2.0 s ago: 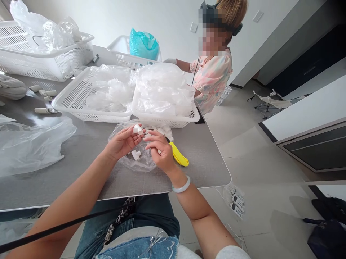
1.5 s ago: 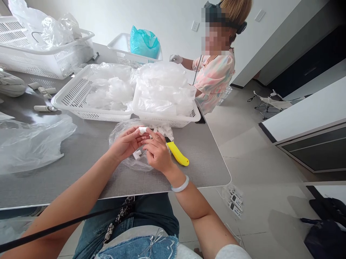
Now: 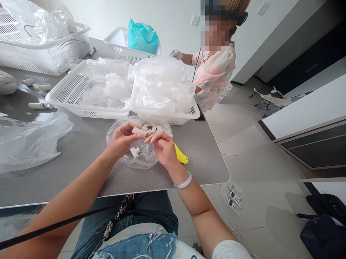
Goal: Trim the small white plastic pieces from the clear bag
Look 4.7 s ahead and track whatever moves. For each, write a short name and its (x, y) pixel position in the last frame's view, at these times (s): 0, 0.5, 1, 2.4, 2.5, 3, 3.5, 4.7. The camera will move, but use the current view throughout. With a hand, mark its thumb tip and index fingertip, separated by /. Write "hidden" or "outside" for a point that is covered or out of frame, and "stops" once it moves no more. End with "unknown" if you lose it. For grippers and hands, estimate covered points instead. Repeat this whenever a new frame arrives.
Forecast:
small white plastic fitting: (139, 132) (139, 136) hidden hidden hidden (137, 130) (142, 138) (138, 134)
left hand: (145, 135)/(140, 130) (143, 136)/(146, 135) (146, 140)/(148, 138) (144, 139)/(150, 137) (145, 139)/(150, 137) (143, 133)/(142, 128) (147, 140)/(146, 137) (136, 134)/(138, 131)
right hand: (153, 141)/(151, 144) (143, 149)/(140, 156) (140, 151)/(137, 159) (143, 151)/(142, 157) (142, 152)/(142, 158) (152, 135)/(149, 135) (142, 141)/(139, 134) (148, 136)/(148, 149)

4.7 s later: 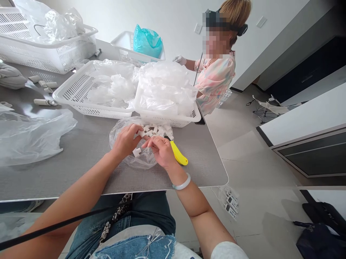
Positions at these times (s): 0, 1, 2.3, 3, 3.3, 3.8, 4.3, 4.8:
yellow and black utility knife: (177, 153) (174, 153) (156, 137) stops
left hand: (138, 134)/(140, 131) (146, 133)/(147, 132) (144, 134)/(151, 129) (146, 136)/(150, 130) (145, 133)/(150, 129) (144, 133)/(146, 129) (146, 134)/(146, 126) (148, 135)/(148, 127)
right hand: (150, 136)/(150, 148) (168, 146)/(166, 139) (146, 137)/(155, 142) stops

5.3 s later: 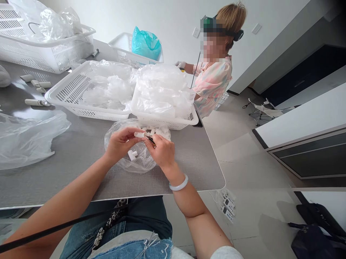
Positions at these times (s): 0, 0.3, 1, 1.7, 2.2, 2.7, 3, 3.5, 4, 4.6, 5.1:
small white plastic fitting: (139, 135) (140, 134) (142, 134) (144, 136) (139, 139) (140, 140) (138, 140) (138, 142) (140, 138) (141, 140) (141, 137)
left hand: (144, 139)/(142, 133) (143, 140)/(143, 135) (143, 139)/(146, 132) (143, 139)/(149, 133) (138, 134)/(146, 133) (138, 136)/(146, 135) (137, 135)/(145, 137) (140, 136)/(143, 144) (138, 135)/(148, 136) (142, 138)/(135, 150) (142, 142)/(148, 134)
right hand: (141, 139)/(152, 147) (143, 138)/(152, 146) (146, 135)/(153, 144) (147, 136)/(154, 145) (140, 141)/(151, 148) (138, 144)/(153, 149) (137, 145)/(151, 149) (138, 148)/(153, 150) (148, 138)/(147, 139) (139, 145)/(150, 148) (142, 142)/(151, 147)

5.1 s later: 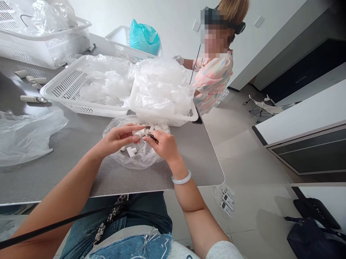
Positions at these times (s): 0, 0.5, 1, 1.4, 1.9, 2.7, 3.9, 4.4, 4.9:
left hand: (141, 138)/(147, 130) (141, 140)/(145, 132) (142, 134)/(144, 134) (140, 133)/(143, 131) (143, 134)/(144, 130) (142, 132)/(146, 134) (137, 131)/(142, 130) (141, 136)/(144, 125) unknown
right hand: (141, 138)/(151, 143) (141, 136)/(150, 142) (140, 136)/(150, 142) (139, 137)/(149, 141) (145, 132)/(151, 141) (139, 138)/(150, 143) (140, 137)/(150, 142) stops

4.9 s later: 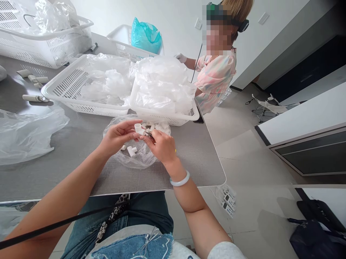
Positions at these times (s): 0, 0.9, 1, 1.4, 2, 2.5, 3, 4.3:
yellow and black utility knife: (152, 137) (159, 159) (159, 161) (159, 167) (161, 152) (151, 135) (149, 136) (153, 137)
right hand: (139, 135)/(150, 143) (139, 137)/(149, 146) (138, 136)/(148, 146) (138, 133)/(145, 147) (154, 123)/(157, 137) (138, 136)/(148, 142) (138, 137)/(149, 142) (145, 140)/(153, 144)

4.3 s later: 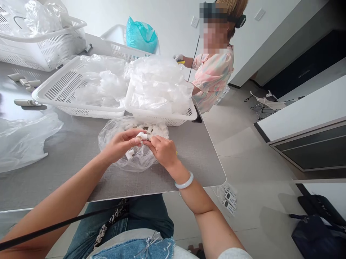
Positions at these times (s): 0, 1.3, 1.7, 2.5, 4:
left hand: (144, 138)/(147, 134) (144, 136)/(142, 145) (146, 136)/(146, 138) (142, 138)/(149, 133) (144, 142)/(146, 132)

